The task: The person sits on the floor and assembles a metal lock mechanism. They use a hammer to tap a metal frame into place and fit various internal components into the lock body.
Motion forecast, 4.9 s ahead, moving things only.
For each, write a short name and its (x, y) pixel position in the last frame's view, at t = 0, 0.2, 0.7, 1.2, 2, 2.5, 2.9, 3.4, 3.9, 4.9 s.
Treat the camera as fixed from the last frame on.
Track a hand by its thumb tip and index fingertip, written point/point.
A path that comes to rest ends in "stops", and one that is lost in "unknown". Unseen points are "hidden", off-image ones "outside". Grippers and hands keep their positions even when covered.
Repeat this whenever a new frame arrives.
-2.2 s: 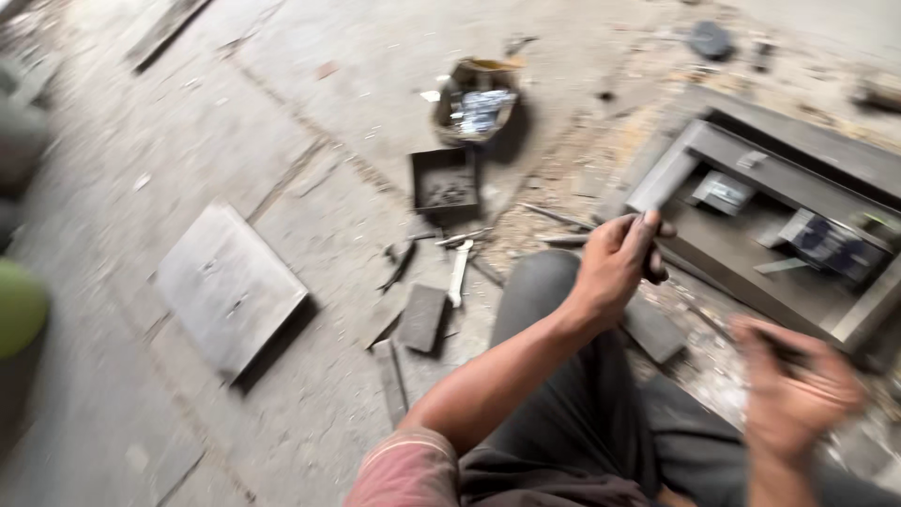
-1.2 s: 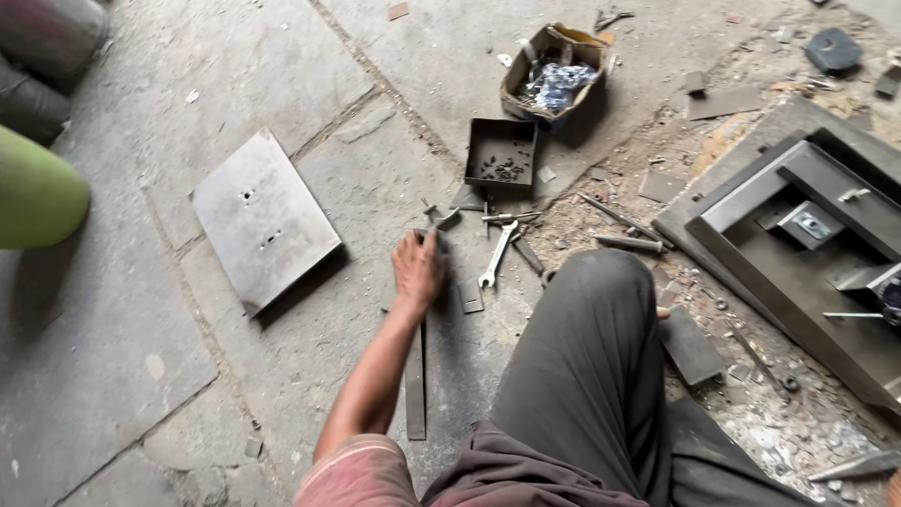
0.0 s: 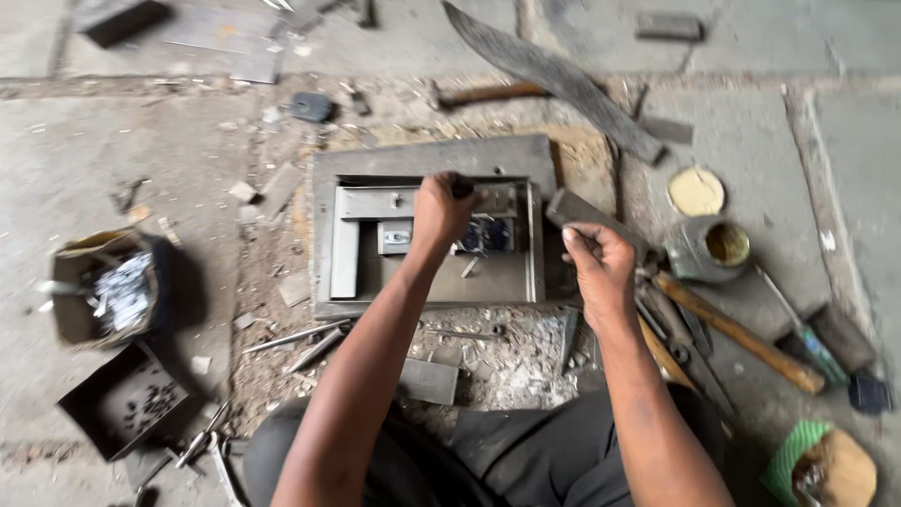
ball-peen hammer with yellow handle: (664, 355) (664, 355) (664, 355) (664, 355) (664, 355) (664, 355) (664, 355) (667, 357) (639, 274) (598, 249)
right hand: (566, 233)/(567, 228) (564, 230)/(564, 225) (556, 232)/(557, 225) (546, 228)/(546, 226) (507, 202)/(516, 205) (507, 199)/(517, 203) (505, 199)/(518, 203) (636, 329)/(652, 320) (616, 276)/(618, 241) (560, 235)/(559, 196)

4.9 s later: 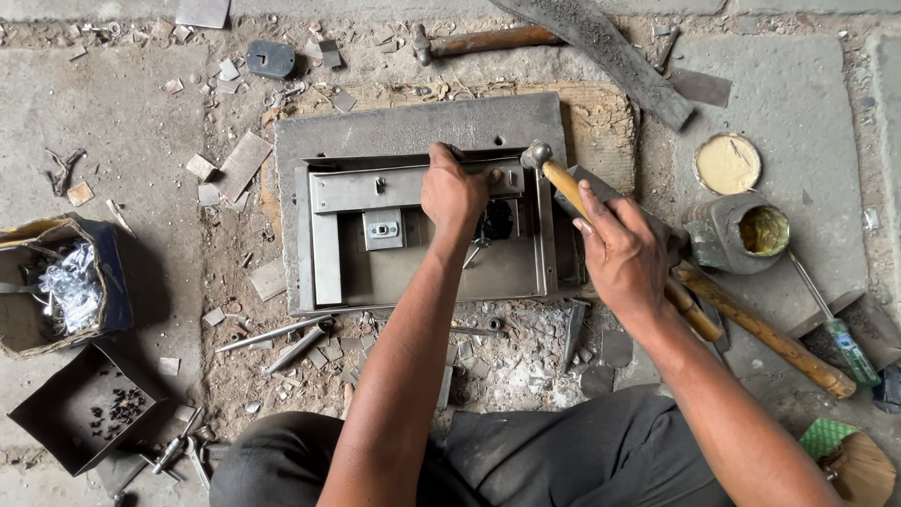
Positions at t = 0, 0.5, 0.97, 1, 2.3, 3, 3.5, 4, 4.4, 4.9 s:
rectangular metal lock body: (425, 232) (425, 232) (425, 232) (425, 232) (425, 232) (425, 232) (423, 241) (418, 228) (414, 205) (403, 217)
ball-peen hammer with yellow handle: (619, 237) (624, 251) (625, 249) (624, 250) (619, 239) (630, 243) (630, 253) (642, 242) (766, 383) (687, 412)
left hand: (498, 173)/(452, 162) (488, 161)/(457, 172) (453, 214)/(445, 211) (446, 205)/(444, 199) (475, 173)/(464, 150) (487, 178)/(449, 125) (488, 186)/(453, 138) (490, 181)/(459, 148) (492, 163)/(462, 124) (476, 181)/(448, 144)
right hand: (580, 226)/(584, 182) (579, 237)/(581, 197) (581, 234)/(583, 191) (581, 234)/(583, 191) (577, 225)/(576, 185) (588, 228)/(585, 184) (588, 236)/(586, 190) (611, 242)/(621, 193) (725, 358)/(739, 325) (704, 442)/(704, 410)

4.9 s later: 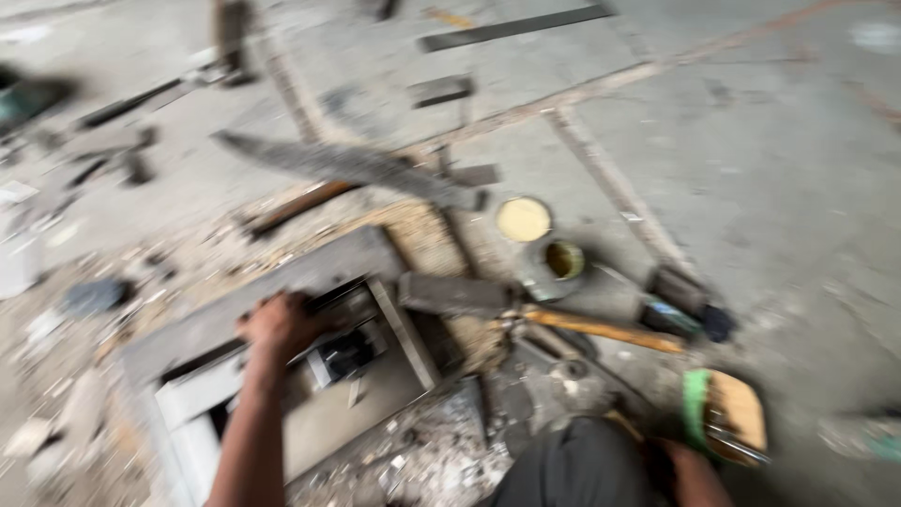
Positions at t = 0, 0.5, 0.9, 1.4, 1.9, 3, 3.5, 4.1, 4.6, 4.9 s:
rectangular metal lock body: (293, 383) (260, 395) (266, 370) (242, 374) (299, 334) (296, 323) stops
ball-peen hammer with yellow handle: (633, 434) hidden hidden hidden hidden hidden (670, 424) (500, 353) (473, 339) (479, 337)
flat rectangular steel block: outside outside outside outside outside outside (348, 411) (345, 399) stops
left hand: (347, 322)/(314, 301) (329, 358)/(315, 315) (335, 338)/(325, 289) (217, 402)/(150, 444) (230, 376)/(205, 341) outside/(357, 477) (383, 418)/(375, 404) (384, 400)/(355, 398) stops
right hand: (653, 455)/(638, 425) (575, 428)/(558, 405) (596, 439)/(581, 414) (621, 454)/(607, 426) (624, 454)/(610, 426) (635, 460)/(625, 429) (662, 431)/(661, 396) (457, 357)/(444, 322) (426, 349)/(403, 322) (431, 344)/(404, 319)

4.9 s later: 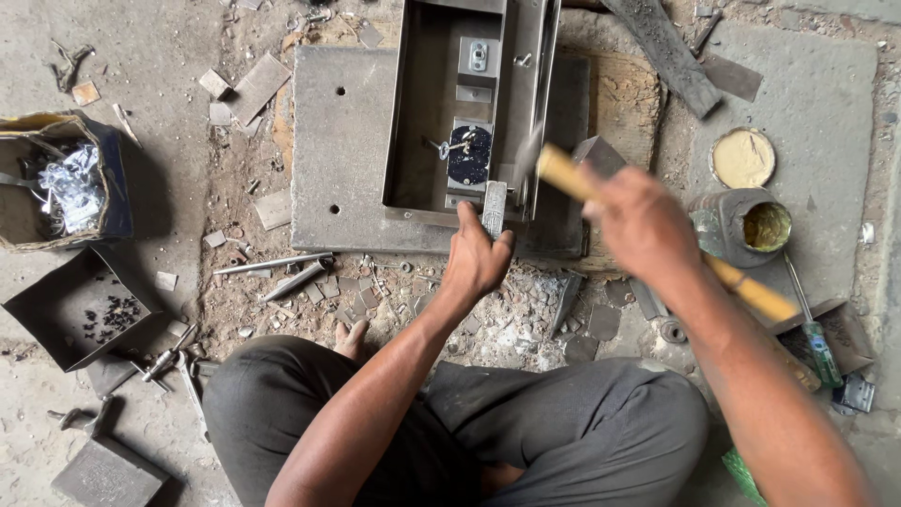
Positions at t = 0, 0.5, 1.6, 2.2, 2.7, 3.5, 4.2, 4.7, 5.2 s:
rectangular metal lock body: (469, 107) (469, 107) (469, 107) (469, 107) (469, 107) (469, 107) (469, 107) (469, 107) (486, 100)
ball-peen hammer with yellow handle: (655, 232) (645, 241) (637, 263) (632, 263) (633, 242) (627, 261) (628, 263) (649, 259) (634, 255)
flat rectangular steel block: (494, 208) (496, 207) (497, 206) (495, 219) (495, 216) (498, 215) (504, 220) (502, 333) (485, 315)
left hand: (502, 231)/(479, 212) (503, 231)/(479, 211) (503, 228)/(478, 212) (502, 239)/(477, 223) (499, 240)/(477, 221) (503, 238)/(478, 216) (503, 242)/(481, 221) (491, 324)/(481, 315) (386, 179)/(392, 179)
right hand: (596, 209)/(584, 167) (597, 221)/(588, 180) (590, 243)/(585, 201) (583, 237)/(579, 198) (605, 226)/(602, 199) (595, 245)/(571, 224) (597, 245)/(580, 219) (613, 235)/(608, 209) (607, 246)/(577, 223)

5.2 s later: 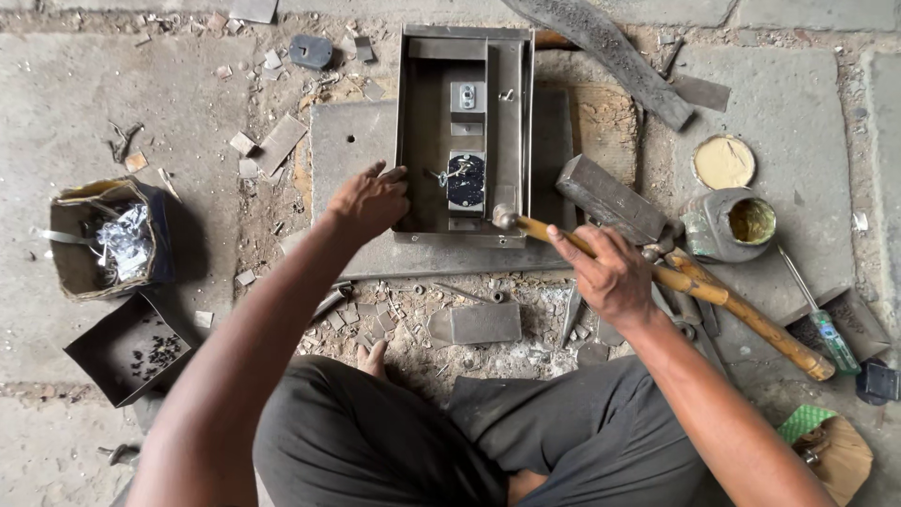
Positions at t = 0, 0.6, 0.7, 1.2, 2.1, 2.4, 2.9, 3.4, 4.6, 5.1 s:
rectangular metal lock body: (463, 134) (466, 136) (465, 134) (439, 174) (386, 210) stops
ball-peen hammer with yellow handle: (610, 255) (598, 258) (602, 259) (627, 244) (635, 247) (636, 245) (632, 231) (560, 204) (530, 172) (546, 192)
flat rectangular steel block: (486, 324) (486, 324) (486, 324) (486, 324) (487, 330) (501, 309) (390, 132) (413, 136) (411, 132) (393, 144)
left hand: (383, 210)/(389, 210) (398, 197)/(382, 209) (394, 198)/(378, 214) (450, 274)/(442, 269) (508, 347)/(512, 302) (503, 321)/(502, 296) (391, 161)/(389, 145) (410, 154)/(403, 144) (414, 160)/(409, 137) (399, 166)/(391, 150)
right hand: (586, 250)/(552, 230) (578, 244)/(551, 228) (579, 244)/(552, 228) (604, 235)/(603, 204) (612, 238)/(608, 205) (614, 234)/(607, 205) (608, 223)/(618, 188) (538, 201)/(544, 166) (511, 167)/(507, 133) (515, 175)/(504, 140)

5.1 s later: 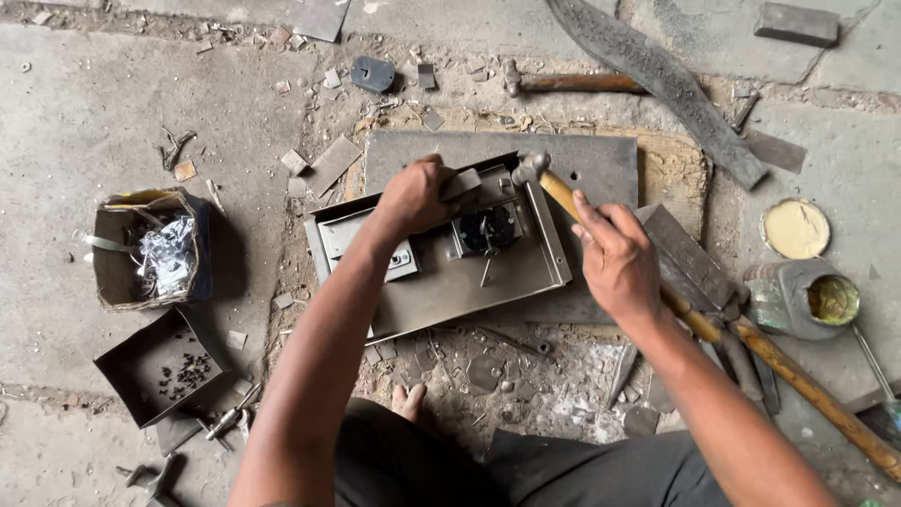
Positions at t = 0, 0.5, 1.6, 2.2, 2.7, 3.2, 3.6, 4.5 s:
ball-peen hammer with yellow handle: (619, 251) (599, 235) (618, 220) (616, 221) (626, 218) (626, 230) (625, 217) (621, 234)
right hand: (585, 228)/(578, 192) (571, 212)/(568, 180) (575, 195)/(565, 171) (568, 196)/(542, 177) (574, 203)/(542, 192) (580, 207)/(551, 189) (595, 191)/(575, 168) (579, 202)/(541, 185)

